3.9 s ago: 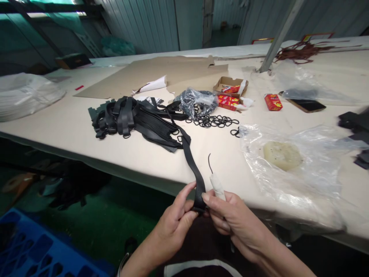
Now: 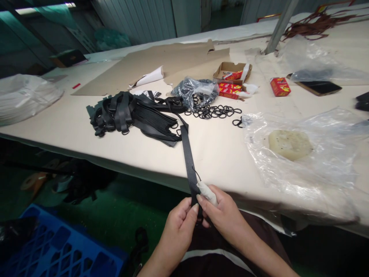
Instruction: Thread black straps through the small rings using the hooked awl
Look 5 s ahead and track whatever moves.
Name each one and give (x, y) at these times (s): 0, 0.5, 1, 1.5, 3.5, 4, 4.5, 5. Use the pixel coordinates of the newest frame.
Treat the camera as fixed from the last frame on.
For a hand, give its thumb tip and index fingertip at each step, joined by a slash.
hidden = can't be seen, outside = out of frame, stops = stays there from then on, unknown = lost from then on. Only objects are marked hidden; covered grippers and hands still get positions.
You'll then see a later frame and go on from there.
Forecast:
hooked awl with white handle: (207, 193) (202, 237) (208, 239) (220, 191) outside outside (335, 164) (315, 167)
black strap with ring: (190, 165) (193, 166) (195, 167) (196, 166) hidden (213, 147) (222, 156) (216, 157)
left hand: (202, 203)/(207, 208) (200, 205)/(204, 200) (202, 205)/(208, 202) (204, 199)/(214, 203) unknown
right hand: (197, 196)/(203, 203) (208, 211)/(203, 209) (213, 212)/(203, 209) (205, 192)/(209, 200) (363, 131)/(340, 137) outside (346, 151)/(301, 161) (312, 156)/(285, 168)

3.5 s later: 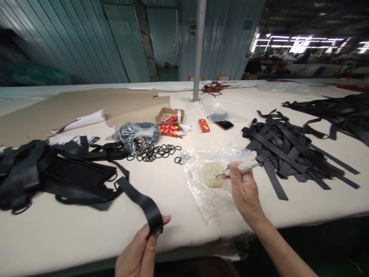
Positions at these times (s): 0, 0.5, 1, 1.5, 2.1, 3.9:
hooked awl with white handle: (245, 167) (258, 173) (213, 212) (206, 216) hidden (161, 231)
black strap with ring: hidden (141, 207) (148, 218) (145, 219) (147, 217) outside
right hand: (236, 166)/(232, 169) (251, 163)/(247, 170) (214, 200)/(199, 211) (202, 206)/(193, 220) unknown

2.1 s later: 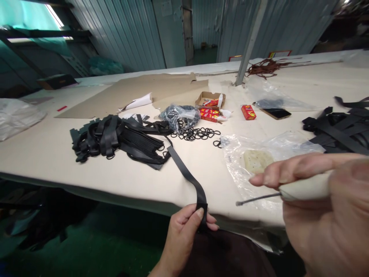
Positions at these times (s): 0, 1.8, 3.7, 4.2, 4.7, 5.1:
hooked awl with white handle: hidden (210, 193) hidden (195, 179) (203, 174) (217, 177)
black strap with ring: (193, 182) (96, 96) hidden hidden hidden hidden
black strap: hidden hidden (146, 160) (141, 138) (144, 140) (182, 184)
left hand: (203, 207)/(212, 219) (91, 86)/(101, 90) (143, 165)/(143, 161) (139, 143)/(140, 144) (145, 138)/(144, 146) (188, 183)/(187, 195)

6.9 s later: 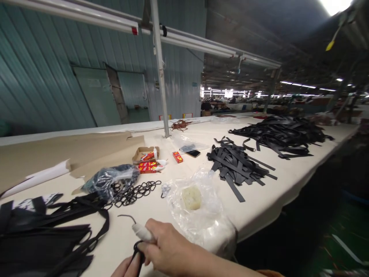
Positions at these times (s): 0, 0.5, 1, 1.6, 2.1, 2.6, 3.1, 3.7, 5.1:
hooked awl with white handle: (144, 233) (164, 237) (155, 245) (150, 241) (161, 240) (168, 269) outside outside outside
black strap: outside outside outside outside outside (115, 257) (114, 274) outside outside
small black ring: (138, 246) (149, 246) (142, 249) (133, 260) (140, 260) outside outside outside outside
right hand: (145, 245)/(145, 245) (151, 250)/(155, 249) (146, 253)/(144, 251) (132, 253)/(138, 250) (143, 247)/(146, 246) outside outside outside outside

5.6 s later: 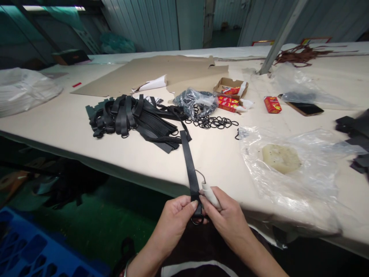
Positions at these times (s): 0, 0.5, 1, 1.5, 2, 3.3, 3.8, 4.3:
hooked awl with white handle: (210, 196) (205, 243) (211, 248) (217, 240) (228, 190) (216, 181) (219, 183) (221, 183)
black strap: (190, 168) (197, 174) (200, 175) (202, 174) (203, 169) (196, 169) (198, 171) (202, 167)
small black ring: (197, 219) hidden hidden hidden (217, 222) (201, 216) (203, 218) (207, 214)
left hand: (202, 200)/(208, 209) (205, 210)/(214, 205) (206, 213)/(218, 207) (205, 213)/(217, 206) (219, 203)/(226, 204) (209, 199)/(202, 189) (208, 199)/(214, 193) (209, 197)/(216, 199)
right hand: (204, 197)/(202, 200) (216, 224)/(206, 218) (220, 224)/(212, 220) (223, 218)/(213, 215) (215, 196)/(217, 199) (200, 187)/(205, 192) (203, 189)/(209, 196) (206, 186)/(211, 193)

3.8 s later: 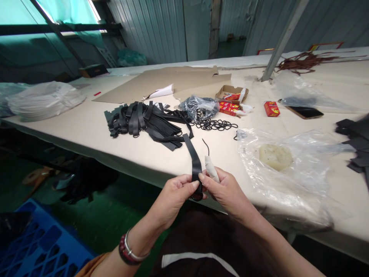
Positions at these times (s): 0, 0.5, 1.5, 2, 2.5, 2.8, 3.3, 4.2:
hooked awl with white handle: (212, 170) (215, 172) outside (334, 155) (306, 166) (281, 166) (267, 167) (347, 113)
black strap: (195, 160) (199, 159) (211, 153) (210, 150) (216, 157) (214, 159) (212, 161) (204, 161)
left hand: (202, 182)/(208, 180) (204, 182)/(210, 185) (214, 177)/(219, 169) (217, 174)/(222, 168) (215, 179)/(227, 174) (214, 183)/(229, 177) (216, 188)/(227, 189) (213, 182)/(216, 194)
right hand: (198, 174)/(204, 182) (202, 174)/(206, 181) (354, 155)/(328, 152) (322, 151)/(312, 153) (312, 153)/(296, 161) (286, 156)/(265, 165) (266, 158)/(253, 167) (289, 126)/(273, 145)

